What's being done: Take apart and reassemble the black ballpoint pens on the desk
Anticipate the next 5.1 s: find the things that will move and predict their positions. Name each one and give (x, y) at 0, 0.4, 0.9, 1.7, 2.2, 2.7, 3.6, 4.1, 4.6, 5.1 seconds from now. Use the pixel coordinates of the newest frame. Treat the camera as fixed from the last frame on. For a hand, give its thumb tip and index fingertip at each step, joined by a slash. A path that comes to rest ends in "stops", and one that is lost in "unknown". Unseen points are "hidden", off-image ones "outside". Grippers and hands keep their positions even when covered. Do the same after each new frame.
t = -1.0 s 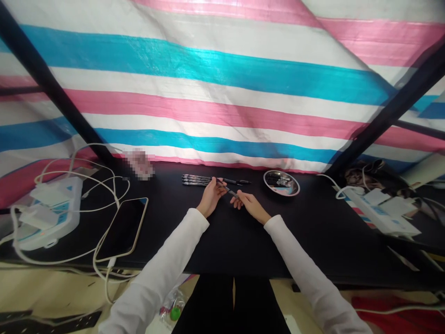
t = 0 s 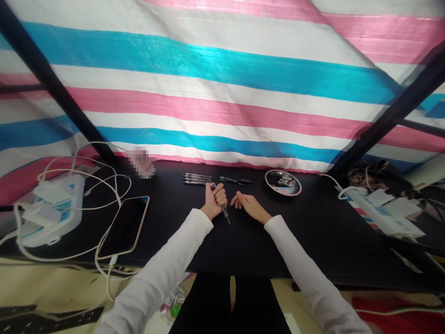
black ballpoint pen: (221, 204) (220, 203) (210, 193) (198, 190) (201, 186) stops
left hand: (216, 182)/(214, 194) (214, 181)/(213, 192) (201, 174)/(208, 181) (195, 189)/(194, 180) (205, 189)/(209, 186) (211, 186)/(211, 183) (230, 187)/(232, 181) (235, 190)/(234, 189) (233, 186)/(232, 187) (233, 186)/(233, 187)
right hand: (237, 192)/(231, 205) (237, 192)/(231, 205) (240, 191)/(234, 202) (277, 190)/(276, 189) (277, 190)/(276, 191) (267, 178)/(268, 178) (247, 187)/(245, 186) (247, 188)/(243, 183) (248, 188)/(243, 187) (247, 187)/(243, 187)

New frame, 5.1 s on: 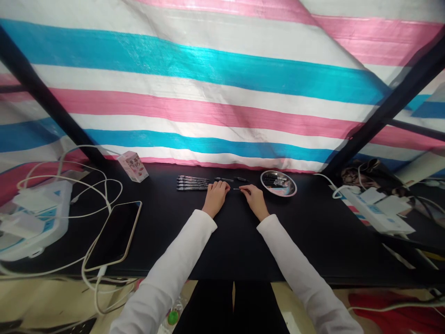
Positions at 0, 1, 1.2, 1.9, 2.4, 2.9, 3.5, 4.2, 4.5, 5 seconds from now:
black ballpoint pen with clear barrel: (224, 179) (225, 182) (224, 188) (224, 189) (215, 185) (211, 183) (212, 185) (215, 186) (224, 189) (230, 191)
black pen grip tip: (241, 179) (241, 179) (241, 179) (241, 179) (241, 179) (240, 191) (247, 185) (247, 187) (241, 190) (240, 191)
thin pen ink refill: (233, 188) (243, 181) (243, 182) (236, 190) (225, 182) (222, 179) (224, 183) (228, 186) (233, 189) hidden
left hand: (229, 188)/(228, 189) (225, 187)/(229, 181) (229, 189)/(229, 189) (229, 191)/(231, 190) (219, 185)/(221, 185) (214, 183)/(215, 182) (215, 185)/(218, 185) (218, 186)/(221, 187) (227, 191)/(229, 191) (228, 192)/(231, 192)
right hand: (243, 189)/(238, 189) (254, 184)/(249, 183) (254, 185)/(249, 184) (243, 190)/(238, 190) (254, 182)/(247, 175) (242, 189)/(240, 183) (248, 187)/(245, 185) (247, 187)/(243, 185) (242, 190)/(238, 190) (242, 188)/(239, 189)

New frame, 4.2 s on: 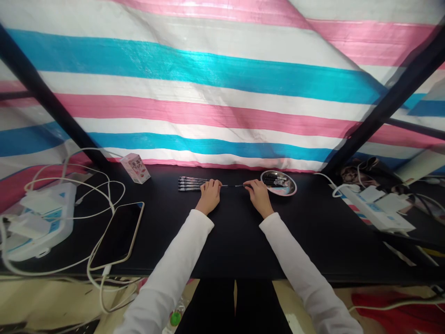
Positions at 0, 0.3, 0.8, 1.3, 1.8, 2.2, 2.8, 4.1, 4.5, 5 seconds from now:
black ballpoint pen with clear barrel: (216, 186) (225, 189) (230, 191) (230, 190) (230, 190) (230, 190) (230, 191) (231, 186) (218, 196) (219, 203)
black pen grip tip: (247, 186) (241, 189) (240, 191) (241, 191) (241, 191) (241, 191) (240, 191) (239, 194) (219, 209) (226, 216)
left hand: (219, 187)/(222, 187) (228, 191)/(229, 191) (229, 192)/(231, 192) (228, 192)/(230, 191) (228, 191)/(229, 191) (228, 191)/(230, 191) (228, 192)/(230, 191) (223, 180)/(219, 171) (217, 180)/(219, 186) (213, 183)/(210, 196)
right hand: (247, 186)/(243, 185) (242, 190)/(239, 189) (242, 188)/(239, 189) (239, 193)/(240, 191) (240, 193)/(242, 189) (242, 189)/(241, 193) (240, 191)/(241, 193) (240, 188)/(238, 202) (234, 192)/(232, 208) (234, 191)/(232, 206)

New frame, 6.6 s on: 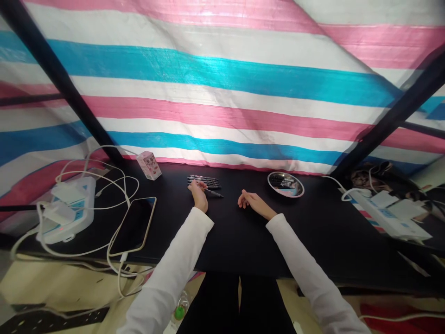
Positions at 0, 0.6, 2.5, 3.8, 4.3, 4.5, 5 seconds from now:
black ballpoint pen with clear barrel: (207, 191) (204, 191) (204, 192) (204, 190) (222, 197) (233, 193) (236, 193)
black pen grip tip: (218, 195) (215, 190) (215, 190) (216, 190) (231, 195) (243, 191) (246, 193)
left hand: (195, 181)/(196, 183) (205, 194)/(204, 189) unknown
right hand: (242, 190)/(239, 204) (242, 191)/(239, 204) (241, 195)/(240, 205) (246, 190)/(243, 199) (249, 189)/(243, 191) (248, 188)/(245, 192) (247, 191)/(248, 200)

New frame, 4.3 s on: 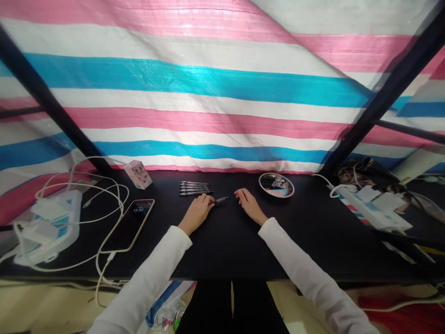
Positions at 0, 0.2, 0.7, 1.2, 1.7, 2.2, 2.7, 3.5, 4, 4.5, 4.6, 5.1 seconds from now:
black ballpoint pen with clear barrel: (213, 202) (224, 197) stops
black pen grip tip: (222, 199) (235, 195) (237, 197) stops
left hand: (213, 204)/(213, 202) (229, 198)/(228, 197) (231, 197)/(230, 200) stops
right hand: (239, 192)/(235, 195) (239, 191)/(237, 195) (238, 194)/(240, 202) (237, 199)/(238, 196) (237, 197)/(237, 199) (237, 198)/(236, 198) (236, 201)/(236, 196) (236, 200)/(237, 198) (237, 200)/(237, 198) (236, 200)/(236, 197) (237, 199)/(236, 198) (239, 197)/(238, 198)

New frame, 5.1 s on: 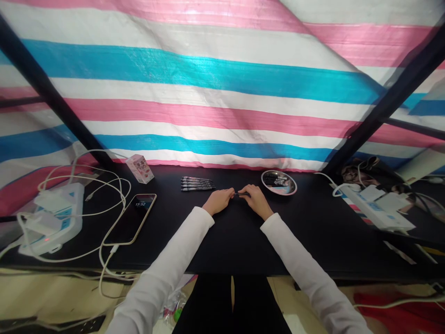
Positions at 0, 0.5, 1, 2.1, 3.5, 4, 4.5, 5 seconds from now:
black ballpoint pen with clear barrel: (228, 195) (222, 190) stops
left hand: (231, 194)/(232, 198) (229, 189)/(228, 192) (226, 189)/(228, 189) (232, 194)/(232, 194) (231, 195)/(232, 195) (230, 195)/(231, 195) (230, 192)/(232, 186) (230, 190)/(232, 187)

